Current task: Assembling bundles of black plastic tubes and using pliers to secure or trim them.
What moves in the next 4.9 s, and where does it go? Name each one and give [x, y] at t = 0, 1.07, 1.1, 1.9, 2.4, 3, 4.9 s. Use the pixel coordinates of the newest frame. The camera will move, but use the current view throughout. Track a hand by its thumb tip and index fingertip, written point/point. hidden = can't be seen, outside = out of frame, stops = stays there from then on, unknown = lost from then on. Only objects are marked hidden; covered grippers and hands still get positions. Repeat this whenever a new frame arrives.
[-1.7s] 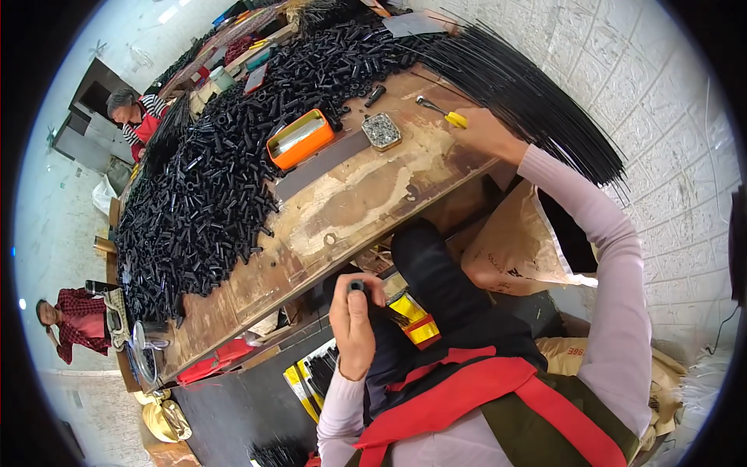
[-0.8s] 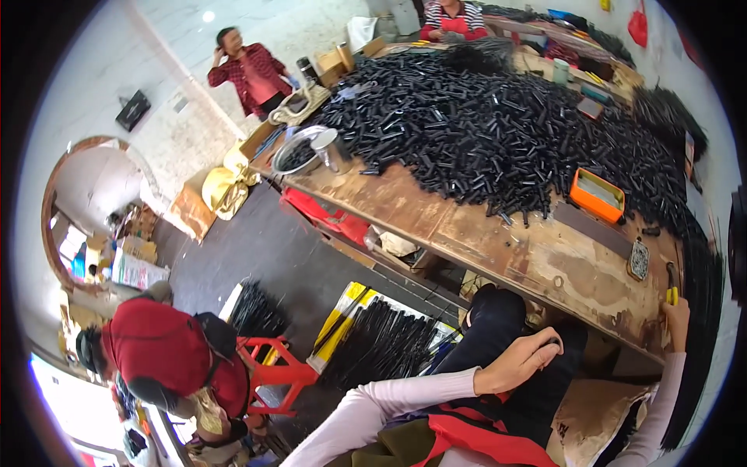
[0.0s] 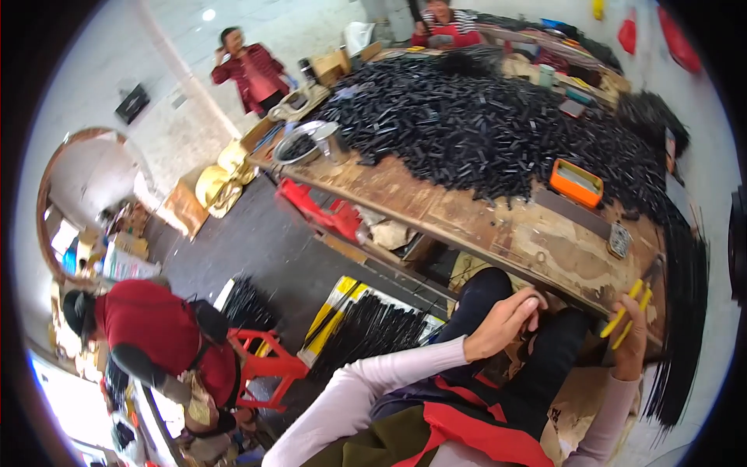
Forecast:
yellow-handled pliers: [633, 304] [568, 304] [568, 304] [570, 302] [561, 304] [548, 343] [539, 323]
black rib assembly with plastic tube: [531, 313] [521, 310] [522, 309] [523, 307] [518, 299] [529, 307] [448, 342]
left hand: [534, 304]/[542, 312] [517, 300]/[543, 299] [518, 300]/[543, 299] [520, 302]/[542, 295] [514, 291]/[540, 286] [525, 296]/[534, 319] [423, 377]/[421, 376]
right hand: [626, 299]/[626, 292] [534, 315]/[531, 311] [535, 315]/[532, 311] [536, 313]/[534, 311] [533, 307]/[540, 303] [546, 355]/[542, 332] [532, 322]/[526, 324]

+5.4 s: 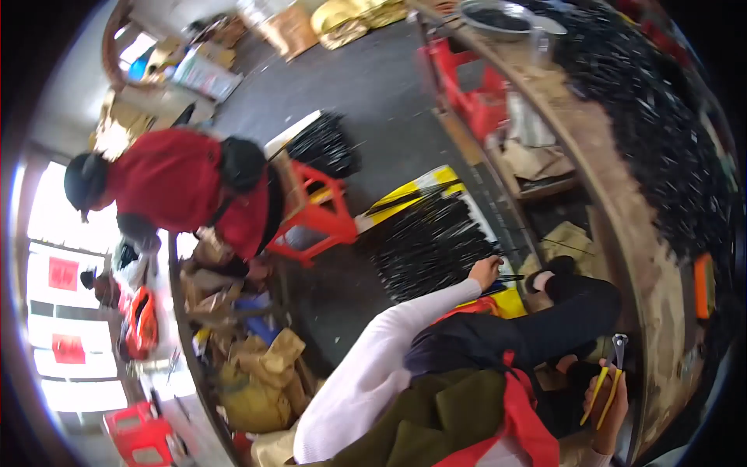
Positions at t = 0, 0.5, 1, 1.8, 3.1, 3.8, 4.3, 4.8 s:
yellow-handled pliers: [612, 376] [645, 422] [666, 397] stops
bundle of thin black ribs: hidden hidden hidden hidden hidden hidden [700, 339] [679, 361]
left hand: [491, 267]/[495, 263] [587, 346]/[590, 354] [553, 358]/[554, 365] [553, 357]/[554, 363] [543, 362]/[544, 359] [700, 377]/[694, 377] [654, 377]/[658, 367] [675, 377]/[685, 365]
right hand: [623, 368]/[602, 361] [639, 424]/[648, 421] [671, 402]/[670, 404] [654, 423]/[655, 428] unknown

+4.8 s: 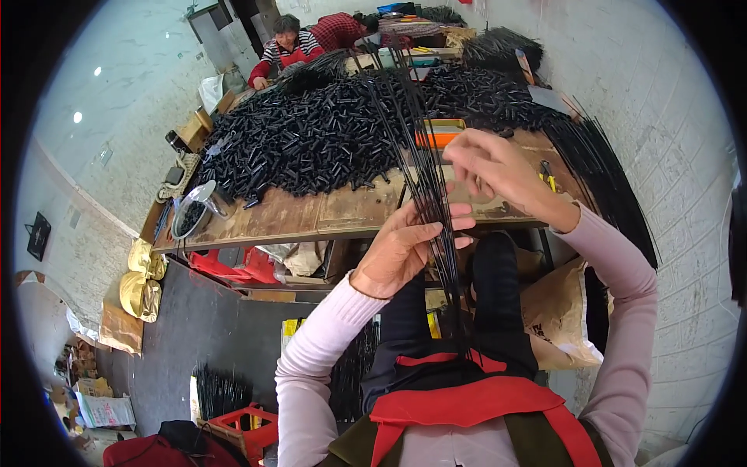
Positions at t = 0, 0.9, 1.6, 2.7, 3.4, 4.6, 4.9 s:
bundle of thin black ribs: [432, 204] [437, 210] [452, 183] [432, 183] [434, 178] [436, 200] [439, 195]
left hand: [440, 213]/[451, 191] [438, 200]/[450, 196] [467, 199]/[470, 189] [440, 206]/[454, 197] [428, 188]/[450, 189] [404, 148]/[412, 147] [432, 196]/[433, 190]
right hand: [446, 157]/[446, 164] [484, 143]/[482, 148] [570, 150]/[572, 132] [584, 139]/[590, 126] [439, 133]/[413, 139] [436, 223]/[429, 222] [437, 222]/[430, 216]

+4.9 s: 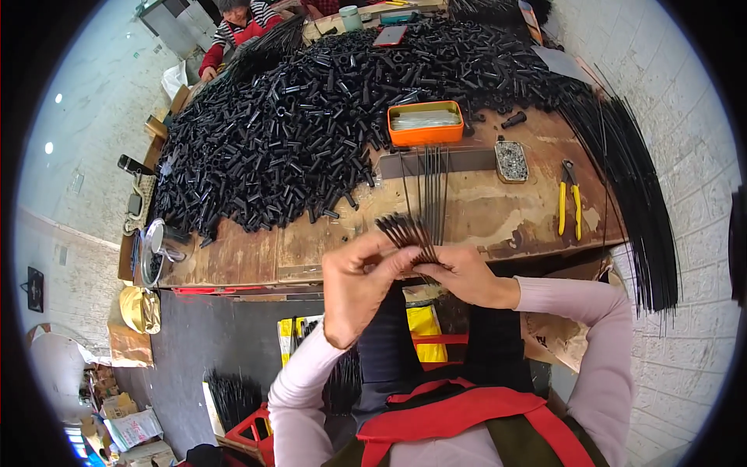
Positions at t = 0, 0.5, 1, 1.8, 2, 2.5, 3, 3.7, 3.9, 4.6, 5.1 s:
bundle of thin black ribs: [423, 239] [431, 244] [419, 219] [407, 243] [423, 245] [424, 261] [420, 262] [426, 260] [424, 262] [434, 224] [431, 210]
thin silver wire: hidden hidden hidden hidden [442, 206] [443, 217] [437, 221] [453, 226] [437, 231] [442, 217] [449, 275]
left hand: [410, 259]/[413, 244] [434, 265]/[434, 234] [448, 270]/[457, 226] [422, 228]/[419, 187] [425, 218]/[429, 194] [430, 225]/[436, 205] [427, 231]/[431, 208] [426, 245]/[436, 210] [419, 247]/[430, 211] [443, 277]/[455, 228] [441, 281]/[464, 230]
right hand: [422, 268]/[413, 257] [445, 240]/[429, 206] [427, 114]/[430, 114] [450, 182]/[428, 171] [485, 223]/[446, 206] [484, 231]/[449, 209] [478, 239]/[459, 224] [494, 237]/[471, 219] [486, 250]/[456, 231] [490, 213]/[475, 185] [432, 125]/[431, 122]

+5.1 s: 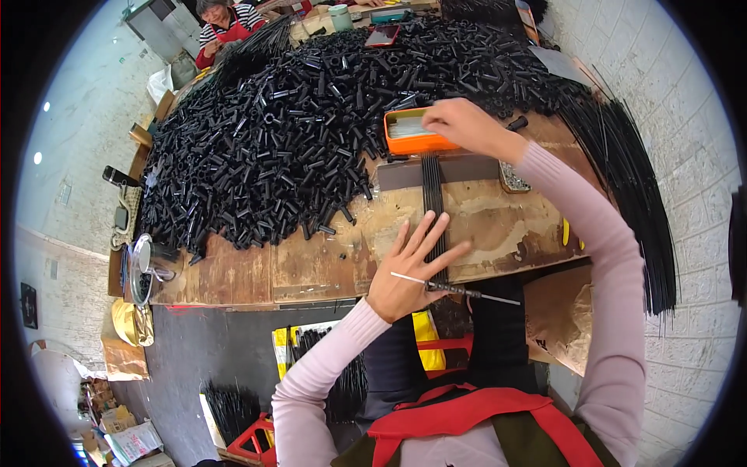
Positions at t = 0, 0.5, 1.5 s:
thin silver wire: [455, 290] [442, 255] [436, 299]
right hand: [434, 130]/[434, 126] [443, 119]/[444, 118] [470, 161]/[455, 154]

